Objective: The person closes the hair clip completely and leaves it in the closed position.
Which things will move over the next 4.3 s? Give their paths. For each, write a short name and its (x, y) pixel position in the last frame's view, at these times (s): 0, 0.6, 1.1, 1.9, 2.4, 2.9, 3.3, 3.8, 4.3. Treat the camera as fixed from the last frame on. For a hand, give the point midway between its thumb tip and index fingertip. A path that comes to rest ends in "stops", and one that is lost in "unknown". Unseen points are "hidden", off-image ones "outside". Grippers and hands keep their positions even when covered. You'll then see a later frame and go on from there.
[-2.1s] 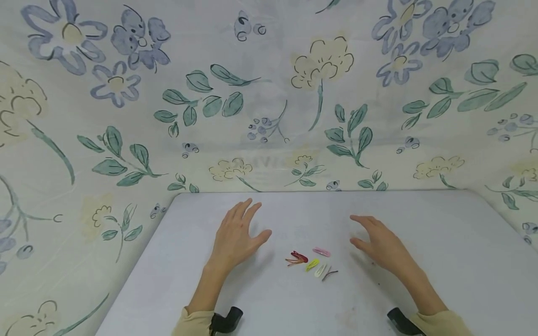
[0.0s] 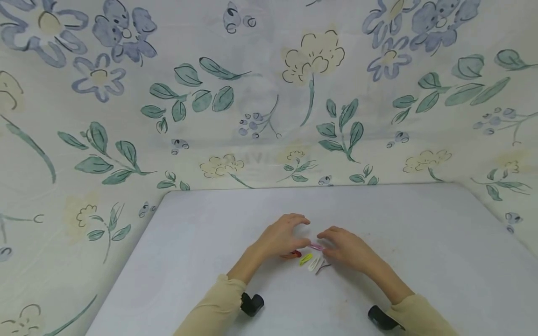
pink hair clip: (317, 246) (317, 247) (318, 249) (315, 250) (313, 242) (309, 230) (304, 218) (302, 216) (300, 212)
left hand: (296, 230) (299, 243) (298, 245) (296, 246) (296, 237) (292, 227) (285, 215) (284, 213) (284, 210)
right hand: (307, 244) (307, 247) (307, 249) (305, 250) (303, 242) (300, 232) (295, 220) (293, 215) (290, 211)

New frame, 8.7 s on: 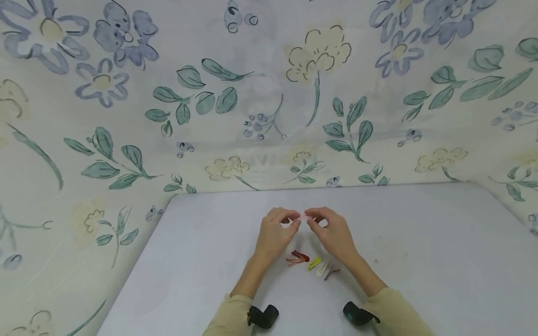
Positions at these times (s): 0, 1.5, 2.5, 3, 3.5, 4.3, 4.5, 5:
pink hair clip: (303, 217) (298, 228) stops
left hand: (286, 218) (279, 228) (280, 226) (282, 228) (294, 236) (311, 271) stops
right hand: (293, 216) (289, 227) (290, 227) (294, 226) (308, 236) (321, 262) (321, 266) (321, 270)

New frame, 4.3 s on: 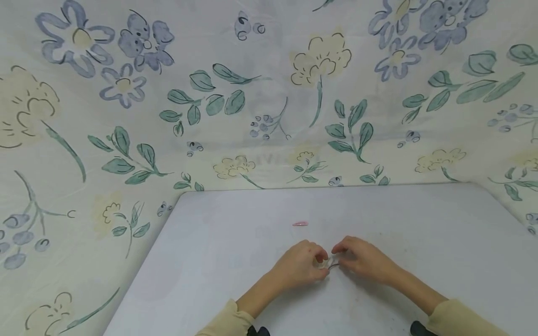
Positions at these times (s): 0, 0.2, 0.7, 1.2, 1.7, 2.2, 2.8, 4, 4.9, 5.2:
dark red hair clip: (333, 266) (333, 266) (332, 267) (330, 263) (324, 249) (316, 232) (308, 226) (308, 221) stops
left hand: (312, 265) (312, 266) (309, 266) (308, 262) (302, 247) (295, 231) (291, 225) (291, 220) stops
right hand: (322, 256) (322, 260) (322, 264) (321, 262) (315, 249) (306, 233) (299, 225) (297, 221) (300, 219) (300, 217)

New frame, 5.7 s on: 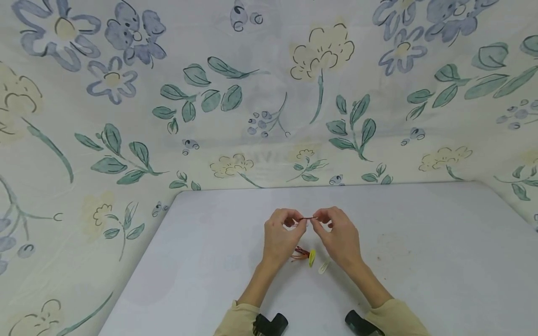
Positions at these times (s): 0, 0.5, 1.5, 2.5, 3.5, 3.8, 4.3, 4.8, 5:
dark red hair clip: (308, 218) (309, 219) (308, 219) (312, 225) (324, 218) stops
left hand: (290, 219) (291, 220) (290, 221) (295, 226) (305, 218) stops
right hand: (300, 219) (300, 219) (299, 220) (302, 226) (314, 218) stops

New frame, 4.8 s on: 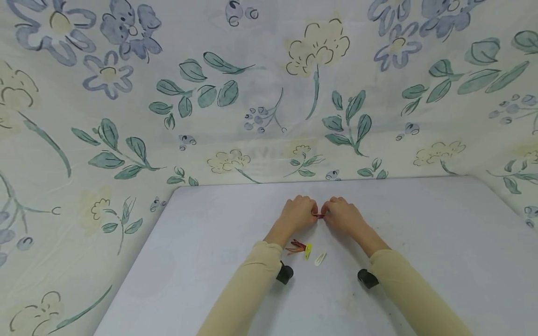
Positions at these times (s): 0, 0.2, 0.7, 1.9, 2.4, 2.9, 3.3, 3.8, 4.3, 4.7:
white hair clip: (320, 259) (320, 259) (320, 259) (320, 259) (321, 257) (322, 259) (322, 252) (318, 230) (307, 214) (302, 207)
left hand: (301, 215) (301, 214) (294, 212) (304, 255) (304, 258) (303, 258) (302, 252) (296, 234) (287, 214) (281, 207)
right hand: (311, 215) (311, 214) (310, 211) (311, 247) (311, 253) (311, 254) (311, 246) (309, 228) (299, 214) (295, 203)

